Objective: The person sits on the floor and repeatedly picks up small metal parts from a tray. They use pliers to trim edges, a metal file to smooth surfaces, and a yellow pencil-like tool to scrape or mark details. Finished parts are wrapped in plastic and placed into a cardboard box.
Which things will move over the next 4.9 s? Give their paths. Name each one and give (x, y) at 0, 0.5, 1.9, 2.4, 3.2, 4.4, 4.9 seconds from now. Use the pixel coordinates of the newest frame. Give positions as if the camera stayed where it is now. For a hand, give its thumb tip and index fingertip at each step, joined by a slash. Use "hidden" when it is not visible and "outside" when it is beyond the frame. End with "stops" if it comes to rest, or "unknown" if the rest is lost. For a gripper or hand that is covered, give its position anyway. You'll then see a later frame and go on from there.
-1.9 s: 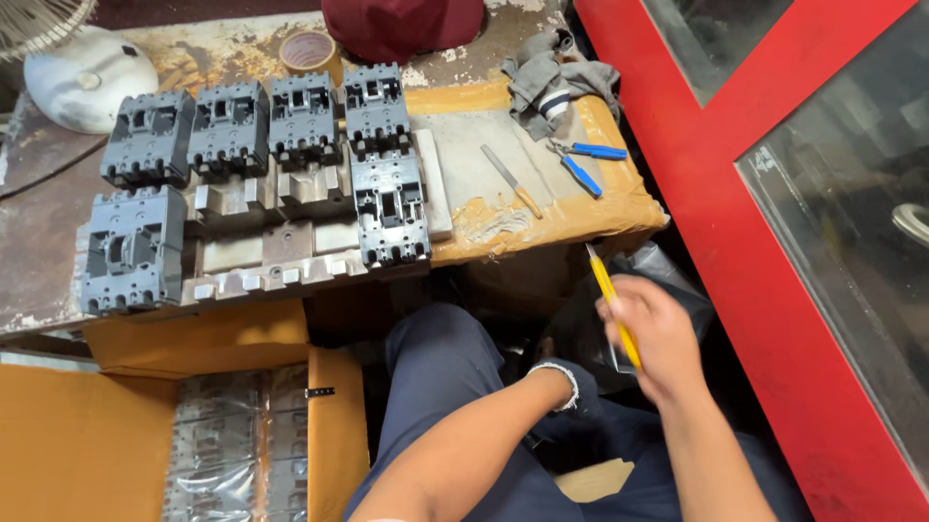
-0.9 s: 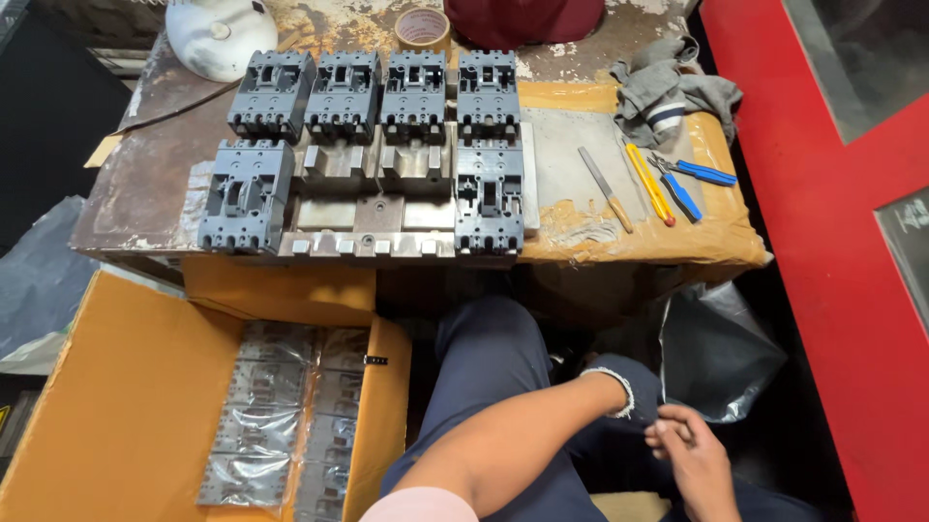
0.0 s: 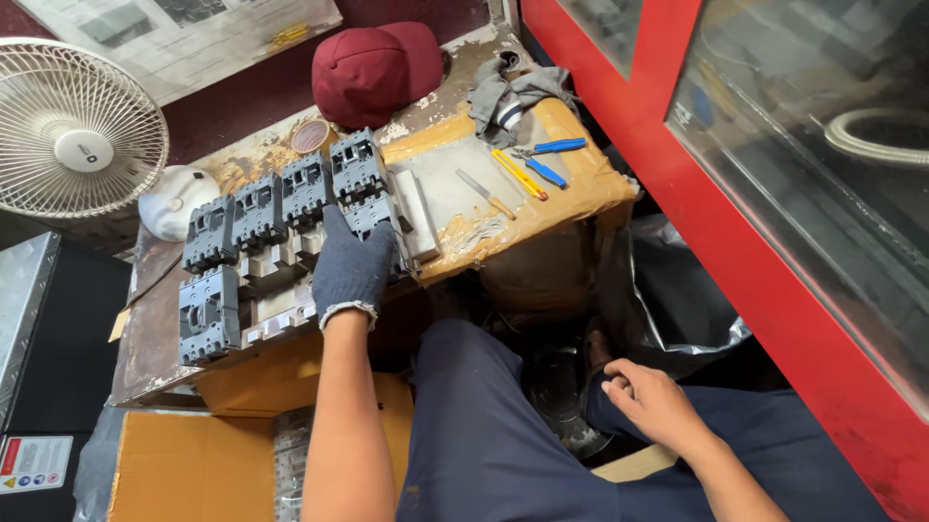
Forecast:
grey molded breaker housing: (376, 232) (608, 363) (625, 416) (578, 279) (612, 343) (593, 323) (600, 352)
small clear plastic bag: hidden hidden hidden (641, 375) (661, 367) (642, 341) (667, 348)
left hand: (388, 231)/(326, 209) (583, 384)/(573, 367) (605, 390)/(610, 371) (566, 275)/(591, 255) (592, 340)/(627, 328) (580, 326)/(595, 299) (589, 344)/(622, 332)
right hand: (606, 386)/(608, 373) (657, 379)/(658, 365) (581, 266)/(580, 264) (646, 383)/(636, 384) (652, 364)/(639, 372) (650, 360)/(640, 359) (693, 338)/(679, 360)

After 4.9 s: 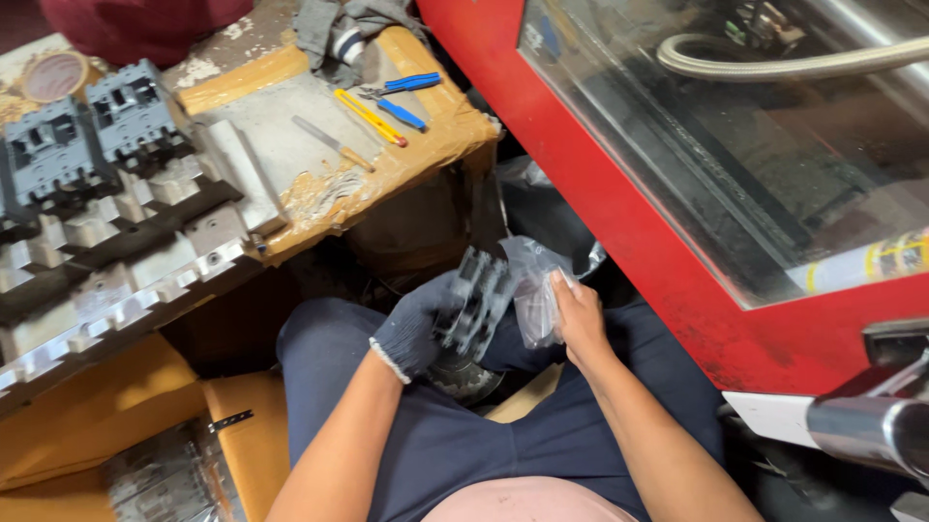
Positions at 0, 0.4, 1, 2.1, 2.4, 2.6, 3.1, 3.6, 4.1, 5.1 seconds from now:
grey molded breaker housing: (476, 304) (514, 385) (506, 337) (495, 329) (491, 326) (493, 332) (509, 314) (524, 309) stops
small clear plastic bag: (536, 290) (552, 281) (536, 279) (509, 291) (503, 282) (505, 282) (516, 298) stops
left hand: (463, 299)/(493, 282) (504, 371)/(543, 348) (493, 331)/(517, 297) (489, 319)/(501, 274) (486, 312)/(487, 269) (491, 317)/(494, 280) (482, 296)/(491, 286) (523, 346)/(516, 298) (514, 330)/(516, 304) (506, 355)/(494, 309)
right hand: (557, 278)/(546, 299) (572, 271)/(556, 281) (559, 276)/(541, 284) (546, 284)/(521, 299) (513, 324)/(538, 294) (516, 305)/(530, 309) (528, 296)/(536, 304) (550, 295)/(555, 313) (532, 306)/(543, 317) (549, 295)/(552, 312)

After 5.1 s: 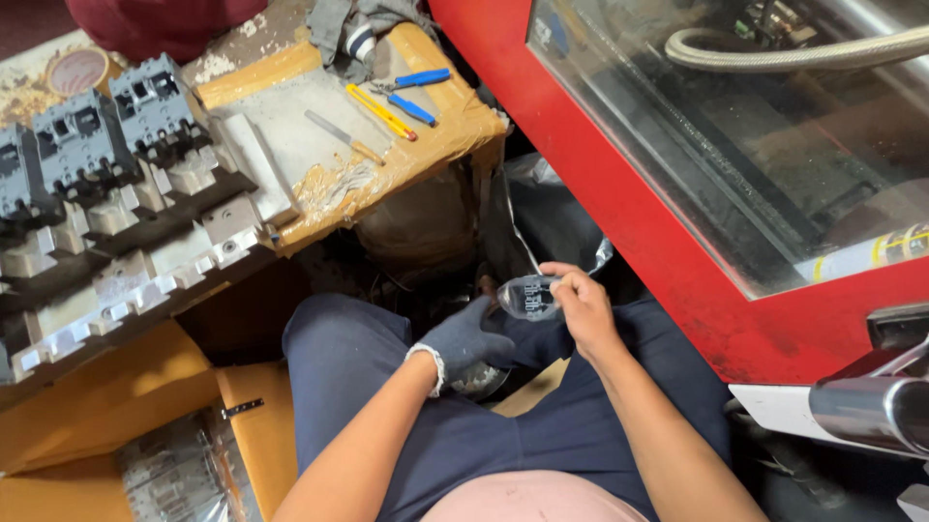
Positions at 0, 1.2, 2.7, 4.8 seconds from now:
grey molded breaker housing: (533, 299) (509, 316) outside outside
small clear plastic bag: (528, 297) (508, 308) outside outside
left hand: (512, 348)/(501, 303) (487, 288)/(500, 255) outside unknown
right hand: (556, 290)/(558, 306) (535, 302)/(495, 310) (412, 362)/(410, 346) (299, 271)/(309, 257)

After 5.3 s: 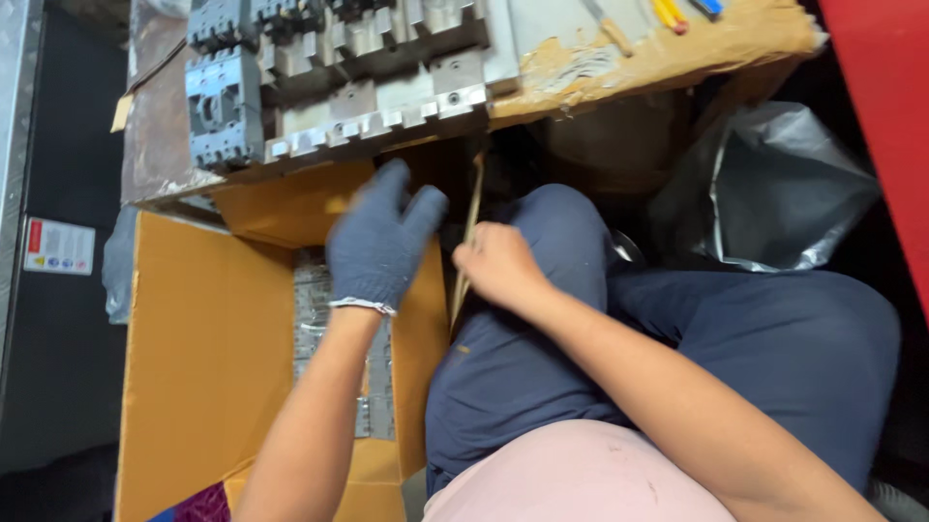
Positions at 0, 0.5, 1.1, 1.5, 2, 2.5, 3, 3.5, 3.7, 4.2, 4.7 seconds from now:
cardboard divider sheet: (467, 239) (444, 261) (380, 326) (200, 341) (160, 320) (285, 294) (320, 309) (309, 308) (305, 313) (325, 314) (310, 314)
left hand: (425, 194)/(396, 179) (454, 224)/(432, 227) (349, 309)/(349, 304) (104, 375)/(123, 363) (109, 318)/(98, 314) (312, 315)/(293, 294) (398, 293)/(372, 265) (395, 248)/(389, 225) (388, 247)/(379, 230) (390, 363)/(378, 324) (540, 244)/(538, 182)
right hand: (460, 251)/(476, 259) (418, 320)/(435, 319) (610, 259)/(602, 264) (603, 249)/(599, 253) (595, 247)/(592, 251) (600, 254)/(600, 257) (603, 253)/(606, 254) (623, 273)/(624, 261) (715, 306)/(704, 289) (676, 329)/(669, 314) (851, 348)/(842, 307)

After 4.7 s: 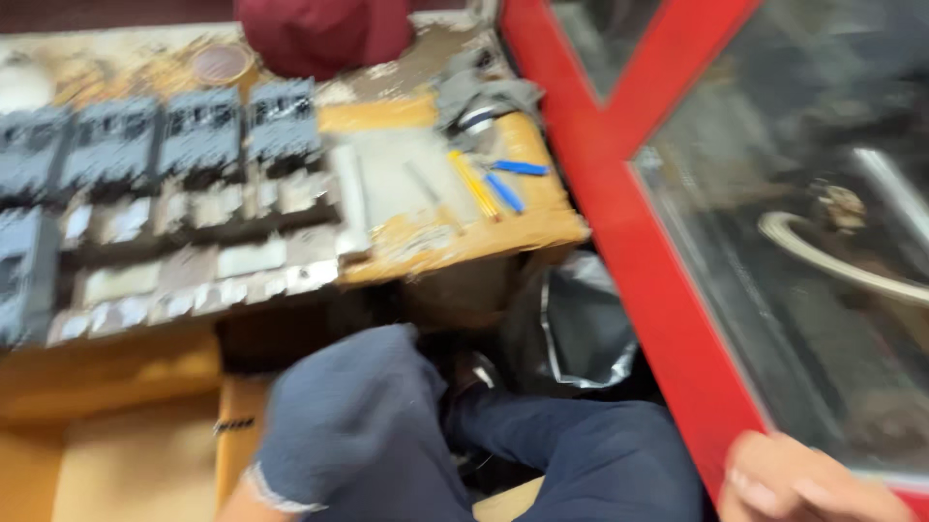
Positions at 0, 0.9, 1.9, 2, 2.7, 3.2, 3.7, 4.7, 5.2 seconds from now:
blue-handled cutting pliers: (507, 178) (507, 178) (507, 178) (507, 178) (507, 178) (507, 178) (507, 178) (538, 168) (551, 421)
red sliding machine door with window: (798, 261) (846, 1) outside outside outside outside (903, 255) (827, 373) (827, 373)
grey molded breaker housing: hidden hidden hidden hidden outside (595, 400) (576, 434) (498, 347) (479, 358)
left hand: (403, 395)/(398, 339) (874, 152)/(879, 95) (788, 140)/(788, 78) (788, 136)/(791, 79) (778, 106)/(777, 71) (870, 249)/(873, 183) outside (520, 349)/(498, 291) (454, 327)/(492, 293)
right hand: (657, 455)/(646, 418) outside outside outside outside (613, 429)/(621, 428) (594, 465)/(601, 443) (536, 186)/(551, 154) (535, 446)/(543, 397)

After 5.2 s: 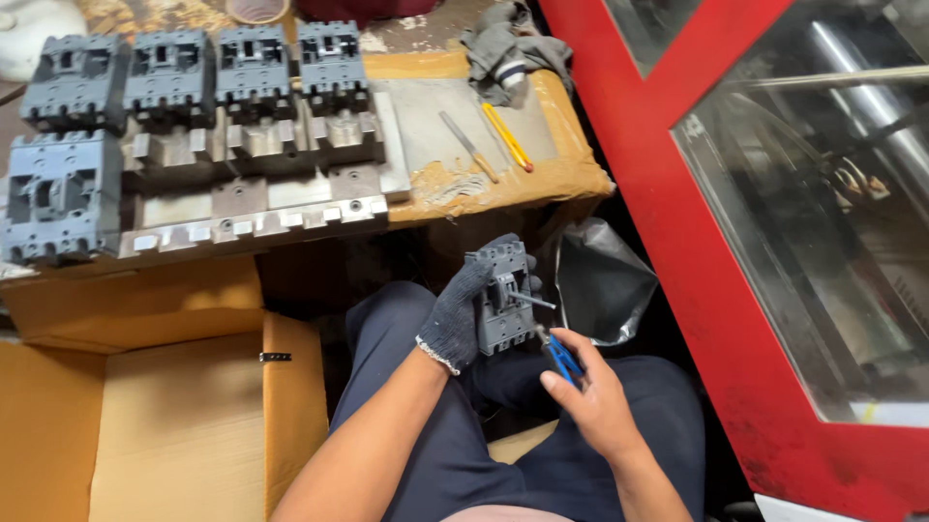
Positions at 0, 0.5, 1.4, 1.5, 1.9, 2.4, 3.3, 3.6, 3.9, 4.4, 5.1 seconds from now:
blue-handled cutting pliers: (560, 357) (558, 365) (571, 372) (591, 341) (611, 340) (583, 373) (574, 408) (584, 395) (611, 371) (568, 195) (531, 145)
grey molded breaker housing: (504, 296) (526, 309) (506, 307) (528, 358) (583, 395) (539, 320) (555, 341) (559, 332) (532, 318) (538, 317) (542, 307)
left hand: (484, 266)/(514, 241) (533, 314)/(541, 265) (499, 278)/(522, 277) (531, 318)/(544, 317) (579, 367)/(585, 369) (551, 327)/(566, 308) (563, 378)/(568, 304) (562, 348)/(575, 297) (535, 299)/(539, 271) (551, 326)/(542, 282) (549, 314)/(553, 295)
right hand: (549, 372)/(555, 334) (549, 383)/(573, 350) (569, 379)/(572, 357) (598, 360)/(596, 340) (626, 348)/(606, 343) (574, 383)/(581, 358) (556, 411)/(558, 380) (587, 401)/(571, 376) (619, 354)/(605, 358) (558, 208)/(578, 187) (485, 183)/(491, 167)

